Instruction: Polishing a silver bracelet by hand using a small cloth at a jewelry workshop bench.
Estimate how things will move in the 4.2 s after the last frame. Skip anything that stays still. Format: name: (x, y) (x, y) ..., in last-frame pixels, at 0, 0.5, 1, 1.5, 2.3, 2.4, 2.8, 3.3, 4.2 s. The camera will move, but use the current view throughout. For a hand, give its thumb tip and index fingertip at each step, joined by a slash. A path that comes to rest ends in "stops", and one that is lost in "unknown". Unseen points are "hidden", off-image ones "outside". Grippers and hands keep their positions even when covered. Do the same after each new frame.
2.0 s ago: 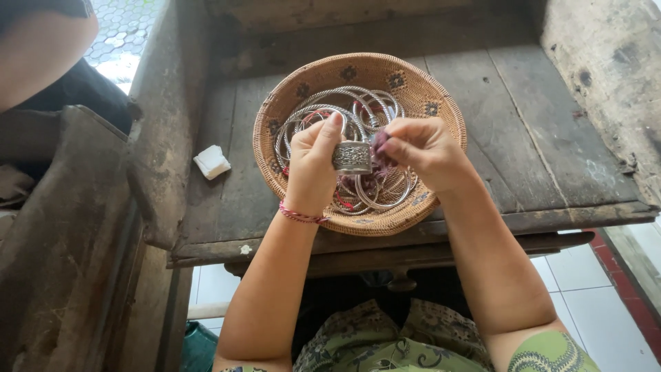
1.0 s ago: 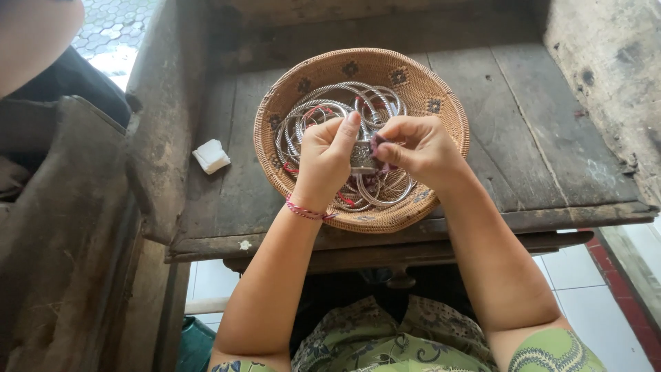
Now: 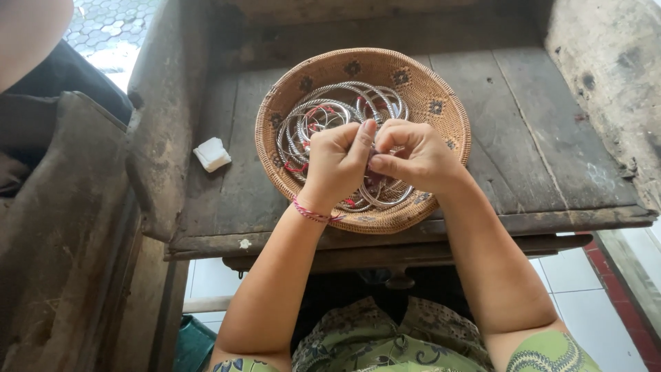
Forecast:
left hand: (368, 120)/(366, 161) (373, 124)/(362, 165) (370, 128)/(373, 163) (366, 121)/(360, 164) (366, 119)/(364, 154) (356, 116)/(357, 151) (368, 121)/(363, 157) (373, 121)/(368, 162) (367, 121)/(364, 159)
right hand: (370, 162)/(374, 159) (374, 159)/(379, 163) (373, 162)/(380, 166) (378, 150)/(379, 153) (378, 151)/(376, 151) (381, 151)/(372, 148) (371, 162)/(371, 152) stops

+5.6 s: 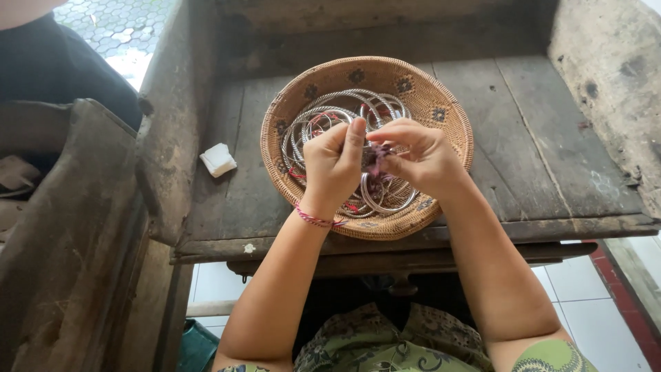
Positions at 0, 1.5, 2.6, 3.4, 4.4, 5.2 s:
wide engraved silver cuff bracelet: (368, 157) hidden hidden (355, 169) hidden (357, 164)
small purple polishing cloth: (380, 157) (378, 171) (384, 164) (395, 158) (389, 163) (392, 168)
left hand: (356, 121)/(358, 159) (358, 161)/(381, 144) (374, 189)/(389, 116) (297, 145)/(341, 100) (364, 159)/(388, 120) (308, 133)/(341, 108)
right hand: (372, 164)/(368, 137) (375, 180)/(378, 176) (376, 180)/(381, 174) (388, 155)/(388, 148) (374, 178)/(378, 175) (386, 174)/(386, 161)

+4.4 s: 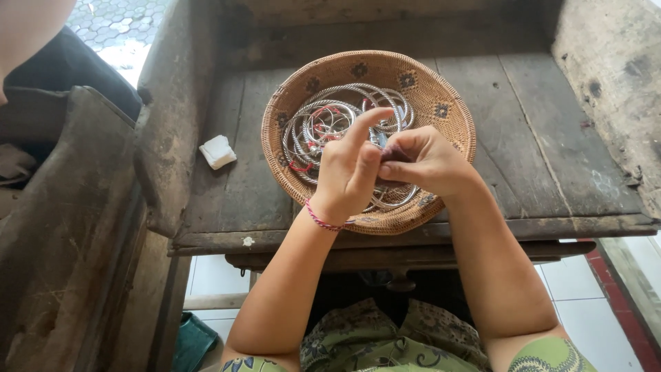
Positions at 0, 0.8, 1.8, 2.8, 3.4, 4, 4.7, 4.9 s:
wide engraved silver cuff bracelet: hidden (361, 157) (370, 172) (380, 159) (378, 165) (379, 170) stops
small purple polishing cloth: (393, 157) (395, 162) (388, 174) (416, 154) (397, 164) (397, 170) (393, 167) (386, 162)
left hand: (369, 151)/(393, 113) (312, 124)/(345, 100) (338, 132)/(368, 103) (344, 131)/(365, 164) (361, 130)/(356, 174) (367, 140)/(359, 178) (368, 124)/(370, 167) (365, 127)/(373, 165)
right hand: (377, 172)/(381, 169) (389, 168)/(390, 155) (379, 175)/(375, 168) (406, 144)/(402, 137) (386, 163)/(382, 157) (385, 161)/(387, 166) (370, 161)/(373, 148) (367, 150)/(369, 144)

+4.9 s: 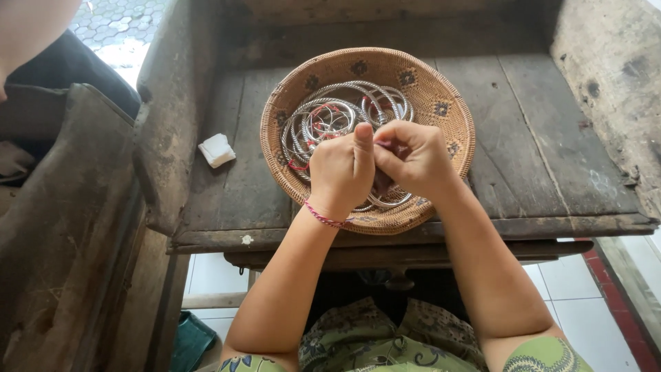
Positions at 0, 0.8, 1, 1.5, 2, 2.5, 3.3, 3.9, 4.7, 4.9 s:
wide engraved silver cuff bracelet: (376, 174) (371, 160) (369, 155) (371, 162) (370, 172) (369, 164) (366, 162) (365, 160) stops
small purple polishing cloth: (385, 161) (383, 157) (395, 146) (380, 149) (376, 154) (379, 159) (388, 152) (378, 156) (384, 140) (377, 157)
left hand: (364, 126)/(372, 164) (343, 122)/(365, 169) (329, 113)/(351, 164) (343, 115)/(350, 169) (345, 121)/(362, 172) (347, 121)/(355, 169) (376, 146)/(360, 182) (339, 126)/(356, 170) (383, 151)/(372, 166) (334, 137)/(357, 157)
right hand: (366, 149)/(368, 143) (367, 148)/(369, 138) (383, 137)/(388, 129) (383, 157)/(381, 147) (363, 167)/(372, 158) (374, 169)/(381, 160) (378, 166)/(385, 158) (371, 172)/(379, 160) (373, 150)/(380, 149) (374, 161)/(380, 159)

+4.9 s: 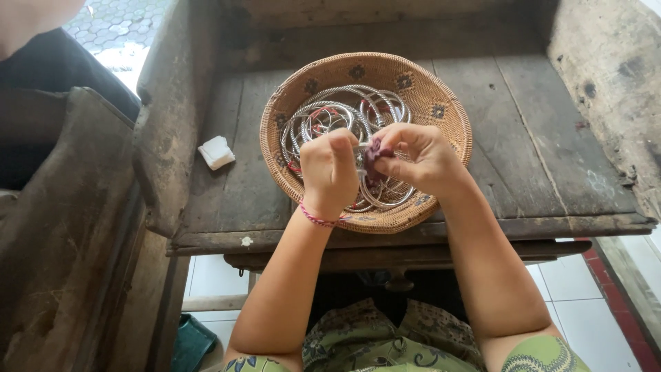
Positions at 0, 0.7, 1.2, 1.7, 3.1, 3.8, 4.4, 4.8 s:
wide engraved silver cuff bracelet: (362, 158) (370, 109) (385, 116) (379, 129) hidden hidden hidden (367, 157)
small purple polishing cloth: (376, 158) (385, 137) (400, 131) (393, 141) (395, 160) (385, 159) (395, 158) (383, 148)
left hand: (333, 139)/(356, 159) (372, 128)/(375, 102) (378, 143)/(391, 143) (367, 151)/(375, 165) (386, 145)/(362, 189) (367, 135)/(369, 176) (383, 142)/(367, 185) (348, 121)/(349, 175)
right hand: (373, 163)/(379, 161) (380, 149)/(394, 142) (395, 136)/(405, 126) (384, 141)/(396, 133) (379, 168)/(384, 170) (370, 171)/(371, 159) (380, 164)/(386, 172) (382, 151)/(370, 136)

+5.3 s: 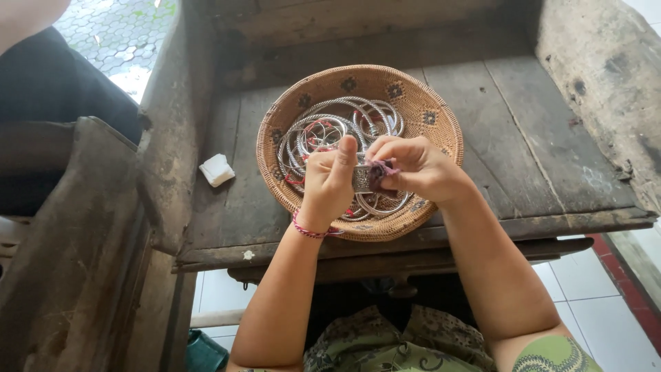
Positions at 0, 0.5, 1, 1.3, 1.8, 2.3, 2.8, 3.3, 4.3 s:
wide engraved silver cuff bracelet: (362, 178) (365, 182) (367, 187) (377, 194) (377, 190) (356, 164) (373, 174) (357, 169) (338, 167)
small purple polishing cloth: (381, 175) (385, 173) (388, 171) (390, 173) (390, 159) (381, 149) (386, 154) (372, 164) (370, 167)
left hand: (347, 139)/(347, 188) (345, 143)/(340, 187) (348, 147)/(338, 192) (375, 157)/(356, 201) (376, 155)/(358, 198) (324, 132)/(333, 183) (372, 143)/(372, 178) (350, 140)/(360, 170) (329, 137)/(331, 162)
right hand: (377, 183)/(370, 173) (379, 178)/(374, 181) (382, 177)/(380, 184) (376, 178)/(384, 187) (376, 166)/(385, 178) (385, 154)/(362, 140) (372, 164)/(373, 168) (368, 175)/(357, 152) (368, 170)/(355, 152)

